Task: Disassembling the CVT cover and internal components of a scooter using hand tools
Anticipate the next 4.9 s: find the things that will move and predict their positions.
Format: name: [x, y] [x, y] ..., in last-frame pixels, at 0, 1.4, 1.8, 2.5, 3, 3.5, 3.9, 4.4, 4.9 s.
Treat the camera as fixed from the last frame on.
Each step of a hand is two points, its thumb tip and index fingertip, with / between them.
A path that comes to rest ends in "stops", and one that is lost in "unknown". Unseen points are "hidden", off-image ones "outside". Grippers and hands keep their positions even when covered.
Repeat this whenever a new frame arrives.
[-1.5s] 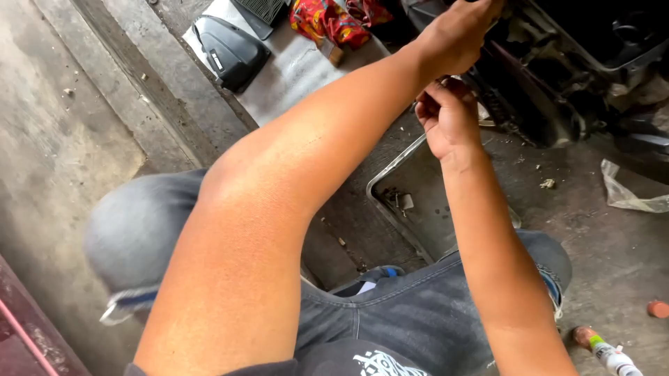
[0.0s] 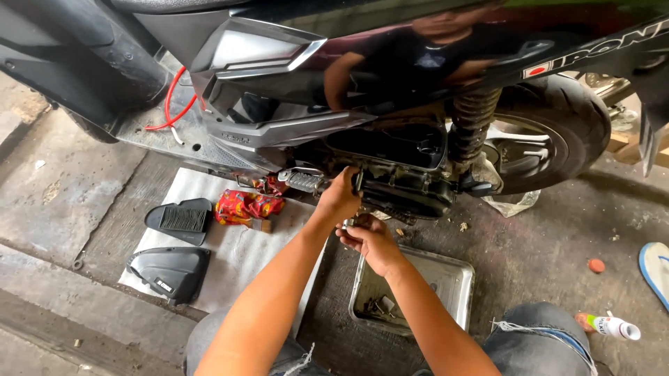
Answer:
chrome socket wrench: [352, 214] [347, 211] [346, 214] [354, 213] [356, 217] [358, 221] [370, 288] [366, 310] [372, 266]
long steel bolt: hidden hidden hidden hidden hidden [365, 198] [373, 270] hidden hidden
left hand: [361, 196]/[355, 174] [353, 194]/[350, 172] [354, 192]/[350, 173] [352, 193]/[352, 179] [351, 195]/[350, 175] [359, 225]/[360, 210] [369, 290]/[370, 277] [366, 304]/[366, 293] [375, 269]/[367, 254]
right hand: [345, 227]/[357, 223] [344, 223]/[339, 220] [346, 221]/[339, 220] [350, 218]/[352, 219] [332, 224]/[337, 228] [343, 265]/[345, 264] [359, 318]/[354, 315] [359, 325]/[358, 330] [369, 301]/[366, 301]

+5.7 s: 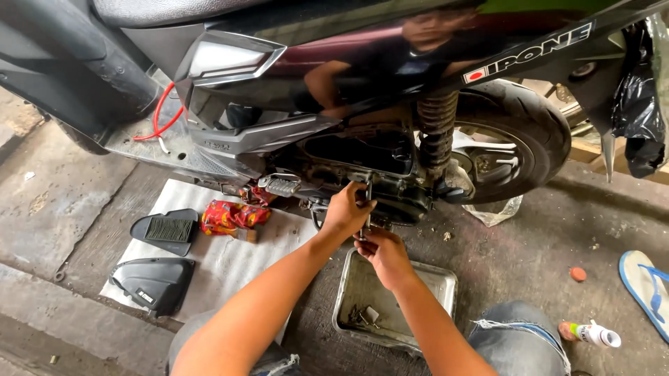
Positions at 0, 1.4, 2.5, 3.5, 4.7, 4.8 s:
left hand: [374, 205]/[366, 192] [370, 209]/[365, 179] [375, 205]/[370, 182] [371, 199]/[356, 171] [374, 197]/[364, 176] [375, 198]/[365, 177]

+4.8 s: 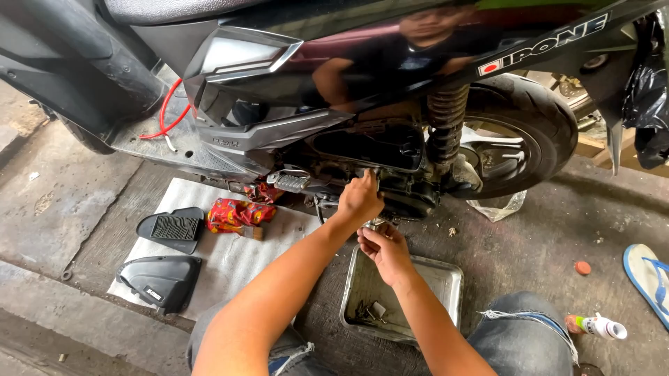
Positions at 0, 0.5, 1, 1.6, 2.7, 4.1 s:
right hand: [363, 229]/[374, 232] [360, 226]/[375, 229] [355, 230]/[374, 235] [358, 231]/[375, 236] [357, 225]/[371, 227] [369, 224]/[363, 221]

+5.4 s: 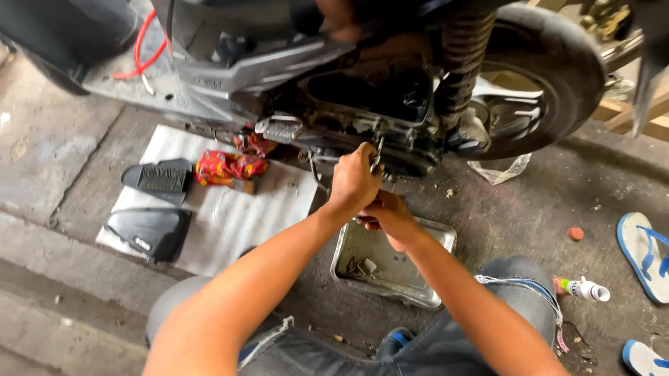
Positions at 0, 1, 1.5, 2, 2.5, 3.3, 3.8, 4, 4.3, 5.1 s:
chrome socket wrench: [372, 173] [352, 270] [366, 249] [408, 210] [409, 205] [405, 205] stops
left hand: [380, 169]/[374, 159] [350, 261]/[344, 257] [367, 231]/[354, 229] [412, 193]/[402, 186] [420, 186]/[391, 154] [418, 183]/[389, 157] [414, 185]/[385, 156] [419, 187]/[389, 153] [419, 192]/[388, 157] [415, 189]/[385, 157]
right hand: [358, 210]/[359, 203] [353, 278]/[348, 283] [370, 273]/[372, 273] [407, 225]/[399, 221] [409, 218]/[405, 218] [403, 219]/[414, 217] [400, 222]/[411, 218] [400, 219]/[413, 221] [393, 225]/[414, 225] [401, 220]/[413, 221]

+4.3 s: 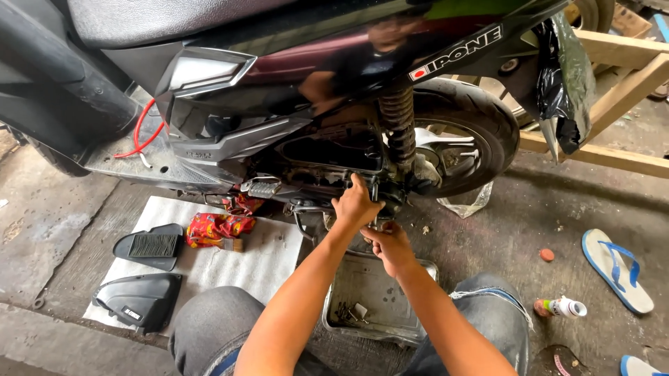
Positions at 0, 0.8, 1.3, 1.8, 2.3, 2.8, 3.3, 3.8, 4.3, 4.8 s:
chrome socket wrench: [373, 216] [371, 218] [371, 219] [375, 217] [373, 217] [373, 215] [372, 213] [370, 219] [366, 221] [372, 231]
left hand: [382, 203]/[356, 179] [380, 202]/[355, 179] [379, 199]/[357, 179] [383, 196]/[356, 179] [387, 197]/[354, 176] [380, 198]/[355, 177] [377, 196]/[355, 175] [380, 198]/[366, 189] [375, 195]/[369, 183] [377, 206]/[374, 198]
right hand: [362, 229]/[380, 229] [368, 224]/[378, 226] [370, 223]/[375, 230] [366, 229]/[380, 234] [362, 232]/[382, 234] [362, 228]/[385, 232] [362, 224]/[375, 228] [368, 226]/[364, 229] [363, 226]/[367, 228] [365, 241]/[368, 245]

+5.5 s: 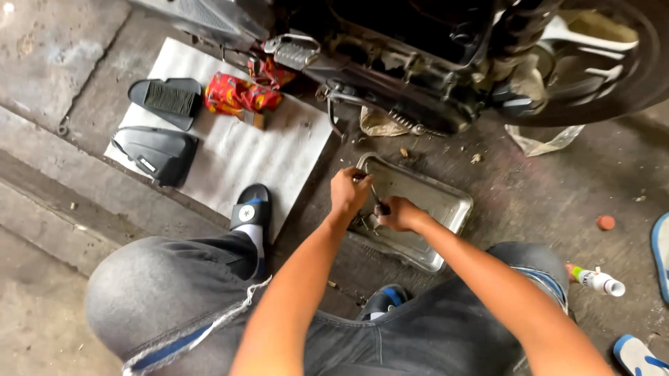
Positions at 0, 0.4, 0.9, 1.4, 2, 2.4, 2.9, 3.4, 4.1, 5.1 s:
chrome socket wrench: [375, 196] [396, 203] [401, 199] [511, 212] [518, 240] [568, 208] [567, 255] [531, 286] hidden hidden
rectangular metal tray: [411, 213] [411, 213] [411, 213] [411, 213] [434, 207] [483, 175] [487, 175] stops
black CVT cover: [389, 99] [389, 99] [389, 99] [389, 99] [389, 99] [389, 99] [389, 99] [389, 99] [403, 83] [360, 140]
left hand: [370, 179]/[364, 178] [343, 215]/[345, 219] [354, 203]/[346, 206] [359, 189]/[349, 177] [392, 192]/[389, 182] [439, 156]/[435, 149] [432, 164]/[422, 154] [363, 142]/[365, 130] [350, 75]/[355, 85] [307, 145]/[310, 156]
right hand: [379, 223]/[381, 216] [402, 220]/[403, 217] [405, 220]/[407, 215] [492, 229]/[499, 224] [498, 244]/[502, 244] [543, 211]/[549, 216] [551, 263]/[564, 260] [520, 300]/[525, 294] [525, 50]/[502, 86] [444, 137]/[438, 143]

